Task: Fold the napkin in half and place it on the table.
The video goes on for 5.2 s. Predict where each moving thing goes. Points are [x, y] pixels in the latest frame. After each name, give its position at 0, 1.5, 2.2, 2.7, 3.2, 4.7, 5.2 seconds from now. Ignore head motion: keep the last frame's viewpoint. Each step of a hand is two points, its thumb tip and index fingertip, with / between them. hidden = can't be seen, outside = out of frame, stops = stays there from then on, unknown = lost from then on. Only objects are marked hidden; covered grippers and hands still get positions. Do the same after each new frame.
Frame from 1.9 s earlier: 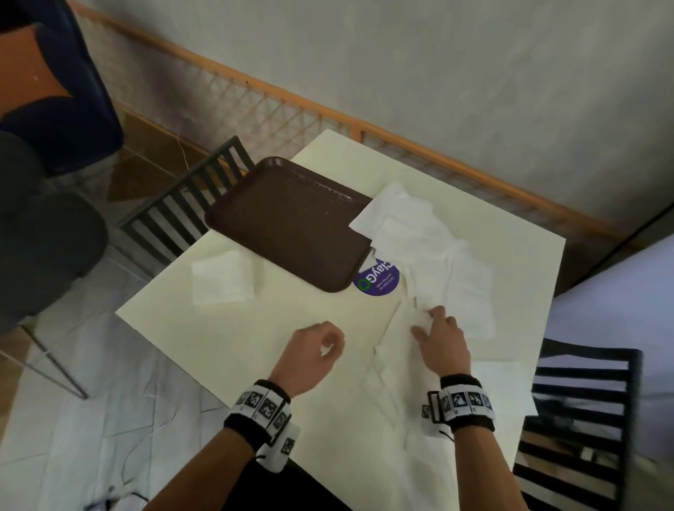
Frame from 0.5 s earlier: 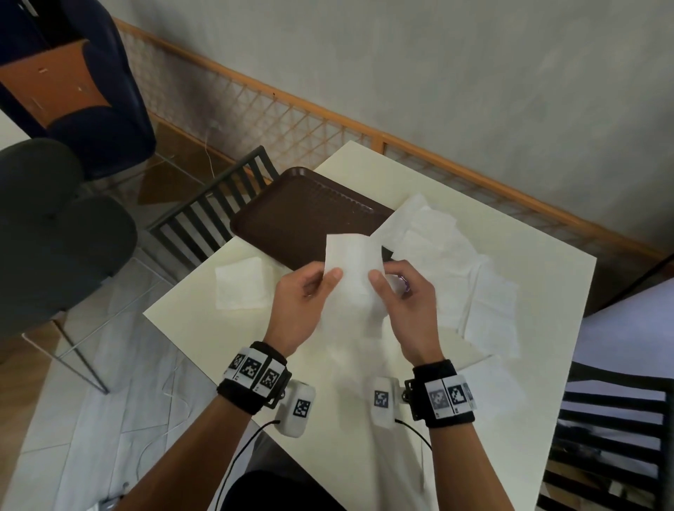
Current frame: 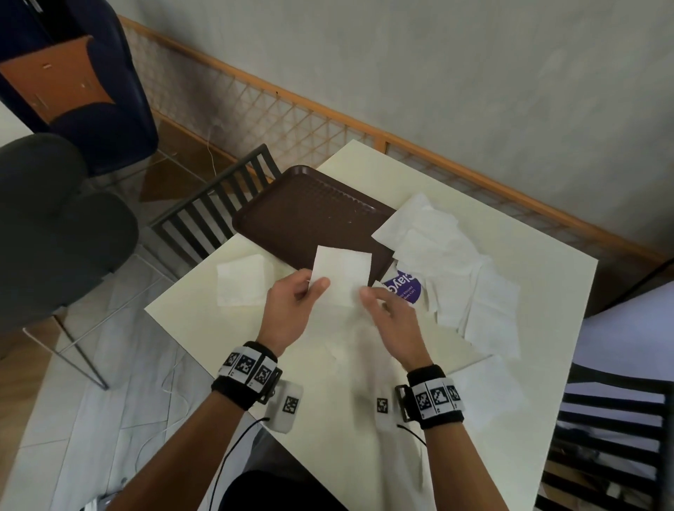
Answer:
white paper napkin: [341, 278] [239, 286] [251, 271] [245, 272] [245, 272] [245, 272] hidden
white paper napkin: hidden hidden hidden [342, 309] [350, 287] [250, 280] [238, 271]
left hand: [326, 276]/[321, 290] [224, 251]/[228, 268] [239, 291]/[234, 271] [341, 306]/[324, 317] [340, 290]/[338, 288] [234, 255]/[231, 267] [235, 286]/[230, 271]
right hand: [360, 291]/[359, 298] [237, 249]/[250, 267] [262, 267]/[273, 255] [352, 301]/[357, 312] [357, 287]/[353, 289] [282, 238]/[283, 256] [252, 278]/[252, 271]

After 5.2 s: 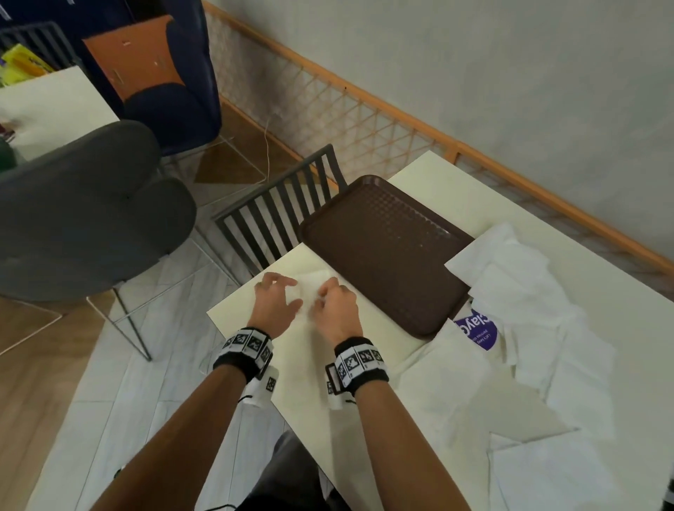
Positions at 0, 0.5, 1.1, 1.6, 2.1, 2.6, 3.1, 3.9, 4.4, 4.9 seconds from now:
white paper napkin: [444, 377] [444, 377] [456, 394] [466, 378] [451, 382] [441, 373] [369, 364] [311, 292] [309, 303] [309, 303]
white paper napkin: hidden hidden hidden hidden hidden hidden hidden [447, 376] [439, 381] [445, 400]
left hand: [298, 303]/[293, 286] [403, 380]/[389, 368] [404, 382]/[402, 364] [446, 348]/[447, 327] [419, 348]/[432, 337] [391, 326]/[406, 332] [363, 311]/[356, 333] [312, 310]/[290, 276] [369, 370]/[369, 344] [431, 359]/[426, 353]
right hand: [320, 300]/[320, 292] [458, 363]/[479, 348] [474, 379]/[490, 372] [473, 355]/[496, 341] [459, 355]/[455, 349] [447, 341]/[450, 351] [389, 306]/[387, 321] [324, 306]/[325, 296] [466, 357]/[466, 350] [465, 367]/[472, 369]

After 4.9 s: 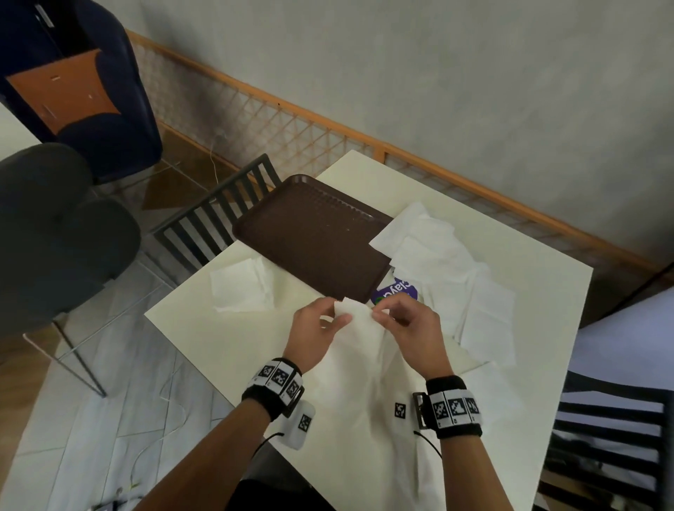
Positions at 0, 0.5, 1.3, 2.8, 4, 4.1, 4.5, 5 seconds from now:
white paper napkin: [356, 342] [353, 341] [349, 284] [316, 290] [233, 264] [231, 269] [236, 280] [236, 280]
left hand: [349, 315]/[345, 312] [343, 308]/[336, 313] [338, 279]/[324, 264] [296, 281]/[306, 269] [233, 267]/[221, 258] [230, 277]/[221, 262] [239, 290]/[236, 272] [346, 340]/[338, 352]
right hand: [375, 315]/[378, 315] [379, 311]/[387, 310] [366, 284]/[378, 307] [334, 291]/[332, 280] [257, 261]/[263, 254] [252, 271]/[254, 265] [282, 277]/[286, 274] [364, 327]/[374, 335]

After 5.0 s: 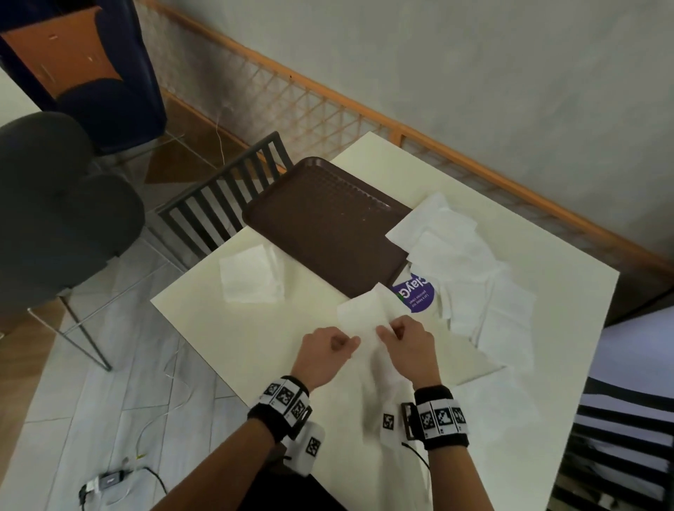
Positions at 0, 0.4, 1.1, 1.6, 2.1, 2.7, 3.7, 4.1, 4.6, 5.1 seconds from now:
white paper napkin: [369, 318] [373, 301] [375, 307] [358, 318] [325, 321] [246, 266] [242, 271] stops
white paper napkin: hidden hidden hidden hidden hidden [370, 323] [373, 328] [379, 300] [390, 316] [378, 314]
left hand: [361, 340]/[352, 351] [365, 317]/[338, 266] [340, 284]/[356, 284] [332, 278]/[338, 290] [320, 290]/[308, 291] [245, 271]/[234, 249] [366, 336]/[355, 291] [368, 289]/[369, 274] [364, 285]/[376, 285] [334, 279]/[358, 287]
right hand: [379, 326]/[389, 335] [385, 313]/[382, 297] [395, 300]/[393, 286] [408, 323]/[381, 309] [358, 266]/[363, 290] [262, 269]/[257, 257] [374, 323]/[383, 319] [393, 290]/[389, 282] [416, 294]/[418, 292] [423, 278]/[410, 275]

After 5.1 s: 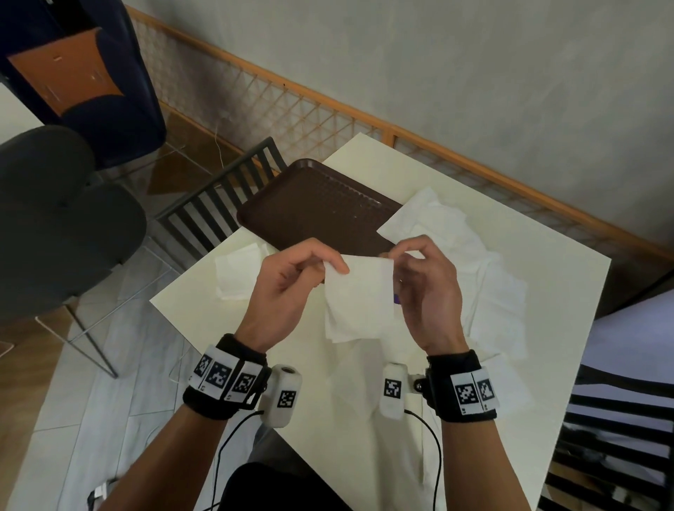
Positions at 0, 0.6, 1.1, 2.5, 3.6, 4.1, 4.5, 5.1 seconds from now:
white paper napkin: [359, 298] [282, 278] [243, 265] [235, 268] [235, 268] hidden hidden hidden
white paper napkin: [356, 377] [356, 377] [356, 377] [346, 294] [284, 300] [231, 257] [240, 263] [249, 279]
left hand: [317, 266]/[339, 272] [269, 255]/[265, 259] [237, 282]/[231, 270] [322, 279]/[330, 272] [282, 259]/[280, 277] [233, 265]/[224, 249] [261, 276]/[266, 253] [376, 365]/[371, 346]
right hand: [404, 263]/[390, 261] [316, 244]/[320, 251] [254, 280]/[255, 270] [363, 281]/[361, 275] [309, 244]/[314, 265] [252, 263]/[253, 257] [267, 276]/[265, 270] [443, 366]/[442, 338]

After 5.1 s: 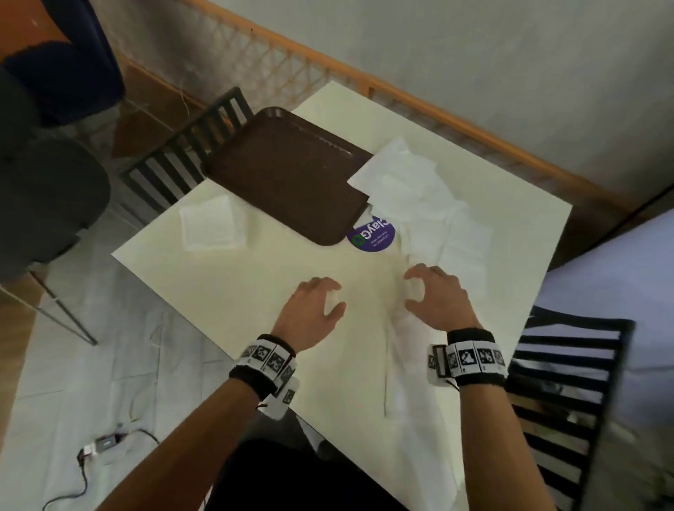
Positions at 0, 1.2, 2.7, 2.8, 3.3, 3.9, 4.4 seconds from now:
white paper napkin: [423, 348] [403, 263] [205, 199] [193, 192] [207, 206] [209, 229] [209, 229]
white paper napkin: hidden [376, 331] [376, 331] [376, 331] [376, 331] [358, 359] [346, 311]
left hand: [342, 305]/[339, 288] [377, 265]/[379, 260] [185, 182]/[182, 172] [163, 178]/[175, 176] [210, 230]/[200, 213] [331, 327]/[323, 306] [315, 299]/[330, 286]
right hand: [407, 305]/[407, 279] [410, 255]/[402, 246] [250, 159]/[255, 179] [242, 159]/[250, 174] [229, 220]/[234, 210] [373, 329]/[376, 322] [361, 316]/[356, 307]

